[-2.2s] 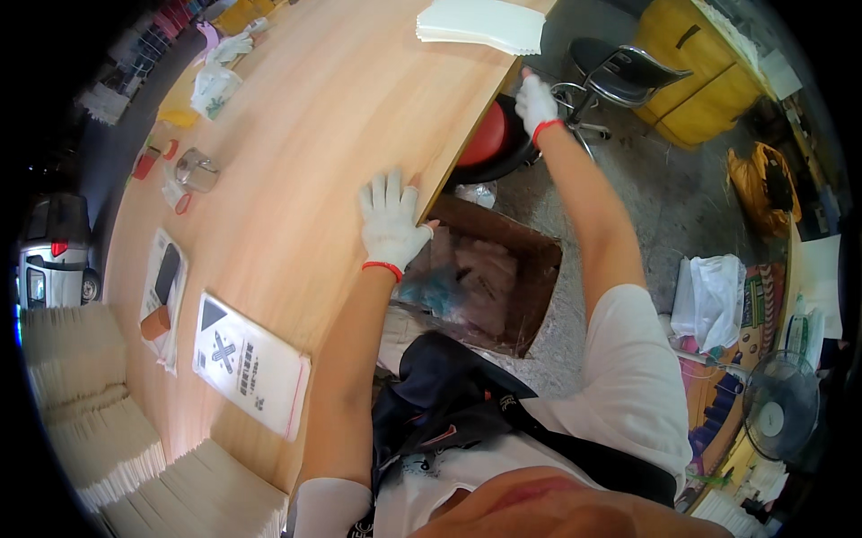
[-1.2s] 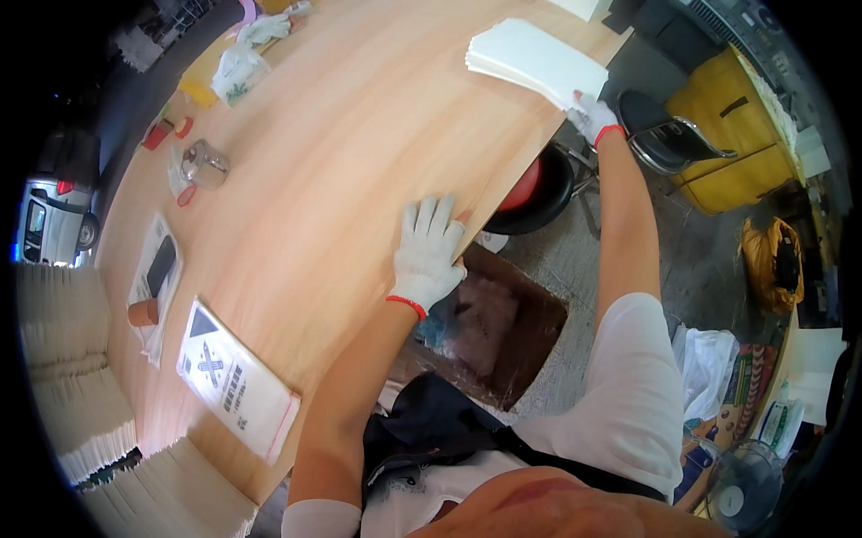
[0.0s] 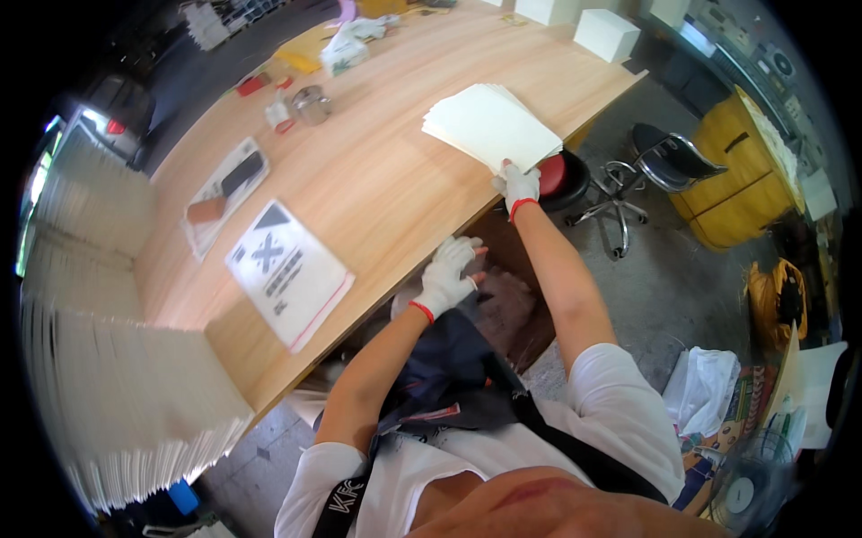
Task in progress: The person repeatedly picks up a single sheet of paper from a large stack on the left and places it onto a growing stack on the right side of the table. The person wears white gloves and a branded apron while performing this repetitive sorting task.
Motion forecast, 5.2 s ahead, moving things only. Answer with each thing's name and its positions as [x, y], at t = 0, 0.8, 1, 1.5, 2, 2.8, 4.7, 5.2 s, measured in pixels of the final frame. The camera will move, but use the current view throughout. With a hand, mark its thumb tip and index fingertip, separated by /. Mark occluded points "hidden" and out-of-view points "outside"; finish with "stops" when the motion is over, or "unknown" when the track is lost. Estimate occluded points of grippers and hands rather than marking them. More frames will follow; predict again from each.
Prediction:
fanned stack of cream paper: [492, 126] [447, 163] stops
thin bundle of cream paper: hidden hidden [465, 153] [469, 158] [358, 245] [338, 272] [367, 321] [319, 284]
clear printed plastic bag: [288, 273] [288, 273] [288, 273] [288, 273] [288, 273] [288, 273] [292, 281] [320, 276]
left hand: [478, 276]/[480, 252] [399, 371]/[392, 355] [401, 371]/[394, 358] [400, 366]/[396, 351] [284, 293]/[265, 273] [289, 301]/[276, 290] [326, 315]/[302, 307] [383, 334]/[386, 324]
right hand: [505, 162]/[520, 164] [503, 196]/[503, 200] [490, 198]/[482, 203] [503, 197]/[501, 198] [441, 245]/[426, 227] [409, 272]/[416, 261] [434, 327]/[423, 319] [387, 305]/[371, 303]

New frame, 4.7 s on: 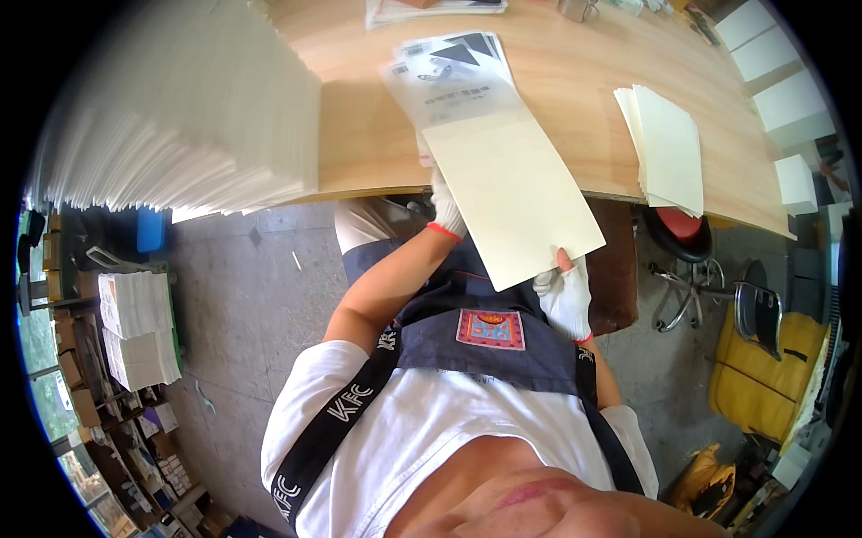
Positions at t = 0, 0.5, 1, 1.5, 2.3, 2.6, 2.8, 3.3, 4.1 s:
thin bundle of cream paper: [512, 195] [474, 130] [474, 127] [467, 138] [456, 150] [460, 128] [356, 39] hidden hidden
clear printed plastic bag: [455, 108] [472, 126] [471, 129] [467, 146] [457, 151] [456, 128] [320, 47] hidden hidden
left hand: [474, 160]/[454, 134] [487, 216]/[496, 211] [440, 209]/[447, 214] [411, 217]/[414, 212] [395, 193]/[405, 204] [430, 167]/[420, 167] [281, 147]/[253, 153] unknown
right hand: [566, 250]/[559, 235] [524, 197]/[509, 184] [457, 217]/[460, 209] [606, 269]/[606, 264] [536, 187]/[540, 196] [520, 181]/[510, 191] [497, 94]/[475, 96] unknown

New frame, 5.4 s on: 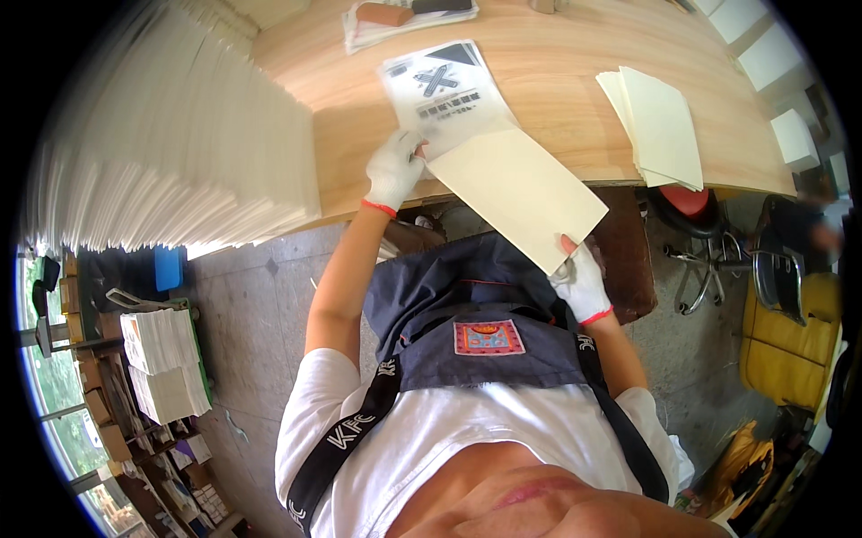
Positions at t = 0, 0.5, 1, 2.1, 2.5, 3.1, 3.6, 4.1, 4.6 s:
thin bundle of cream paper: [517, 195] [512, 188] [488, 187] [456, 144] [447, 143] [446, 141] [293, 1] hidden hidden
clear printed plastic bag: [444, 102] [437, 113] [463, 160] [454, 154] [446, 151] [444, 142] outside hidden hidden
left hand: [415, 155]/[422, 146] [442, 174]/[423, 149] [505, 227]/[507, 209] [422, 235]/[427, 239] [430, 223]/[427, 218] [402, 179]/[406, 178] [137, 156]/[128, 116] unknown
right hand: [567, 234]/[555, 224] [549, 240]/[532, 235] [514, 245]/[507, 242] [631, 214]/[631, 215] [526, 204]/[524, 189] [519, 185]/[530, 199] [441, 15]/[405, 20] unknown

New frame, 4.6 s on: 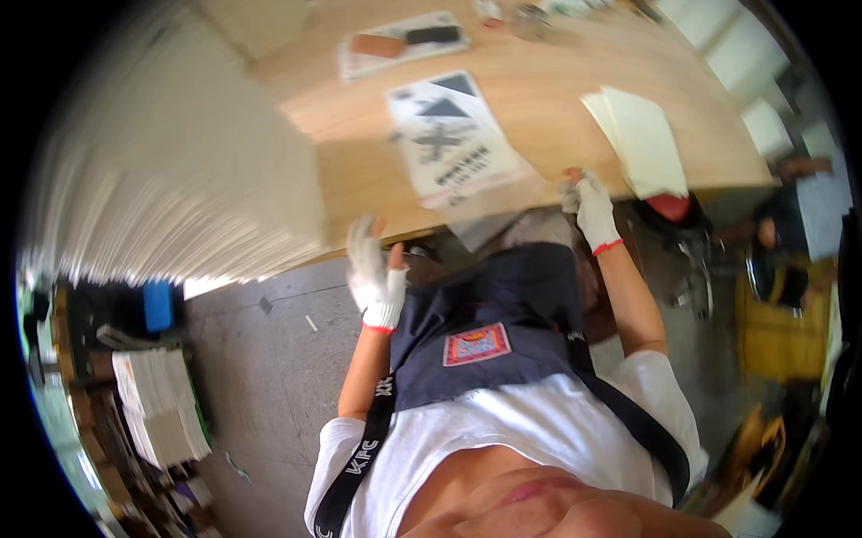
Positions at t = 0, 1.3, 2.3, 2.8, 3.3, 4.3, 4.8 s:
thin bundle of cream paper: [644, 139] [556, 214] [521, 219] [509, 229] [474, 167] [465, 174] [460, 179]
clear printed plastic bag: [454, 155] [446, 140] [443, 147] [452, 167] [474, 169] [468, 181] [460, 179]
left hand: [397, 247]/[379, 220] [426, 192]/[432, 181] [433, 208]/[438, 189] [468, 215]/[485, 204] [488, 250]/[491, 242] [425, 257]/[423, 255] [429, 249]/[424, 250]
right hand: [575, 176]/[566, 175] [627, 226]/[613, 210] [566, 260]/[560, 247] [556, 277]/[543, 267] [516, 223]/[500, 216] [612, 272]/[617, 269] [511, 236]/[514, 223]

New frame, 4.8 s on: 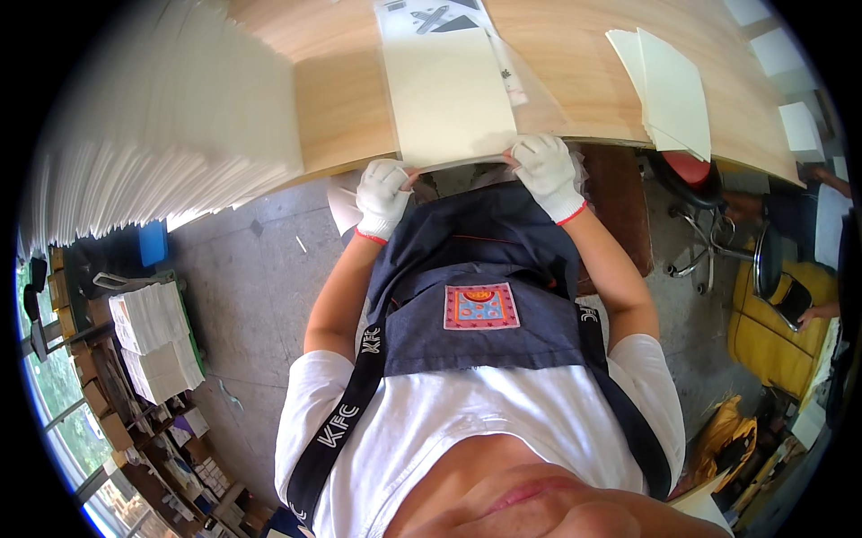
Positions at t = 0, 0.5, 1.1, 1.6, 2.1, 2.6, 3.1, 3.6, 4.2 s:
thin bundle of cream paper: [448, 97] [443, 101] outside hidden hidden hidden hidden hidden hidden
clear printed plastic bag: [448, 97] [443, 101] outside hidden hidden hidden hidden hidden hidden
thin bundle of cream paper: hidden hidden hidden hidden hidden [673, 94] [673, 88] [568, 141] [538, 188]
left hand: [412, 172]/[406, 173] [398, 151]/[404, 155] [257, 77]/[261, 65] unknown
right hand: [505, 164]/[510, 151] [505, 135]/[512, 110] [460, 29]/[436, 27] unknown

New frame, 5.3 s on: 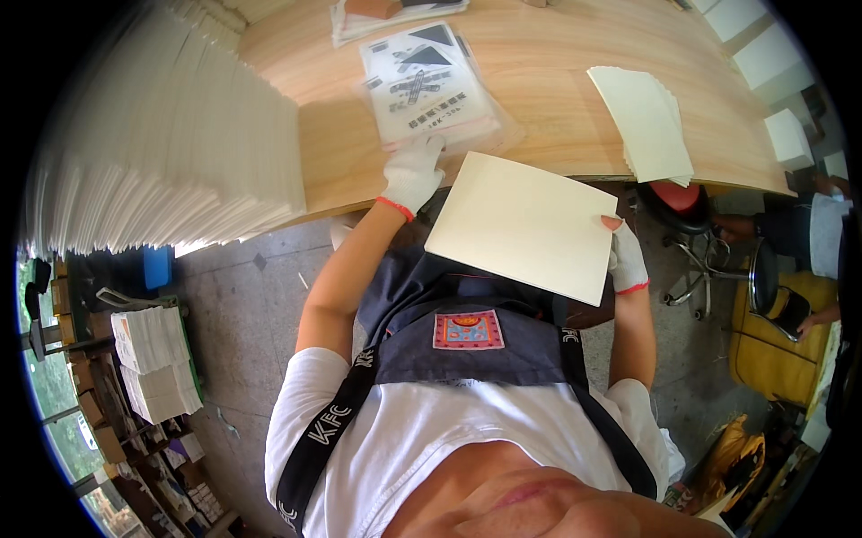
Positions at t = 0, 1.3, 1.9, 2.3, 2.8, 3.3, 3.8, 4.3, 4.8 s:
thin bundle of cream paper: [524, 225] [486, 200] [452, 149] [432, 133] [427, 140] [422, 141] [420, 154] [215, 4] hidden
clear printed plastic bag: [428, 100] [409, 123] [447, 151] [423, 142] [418, 150] [417, 149] [414, 155] [149, 51] hidden
left hand: [431, 169]/[437, 150] [430, 180]/[383, 171] [475, 223]/[483, 221] [416, 219]/[423, 220] [398, 228]/[405, 233] [407, 220]/[400, 221] [387, 207]/[391, 205] [112, 214]/[90, 178] unknown
right hand: [603, 213]/[584, 208] [560, 232]/[547, 218] [513, 201]/[498, 191] [454, 219]/[446, 216] [556, 185]/[552, 187] [494, 195]/[494, 183] [504, 171]/[516, 175] outside unknown

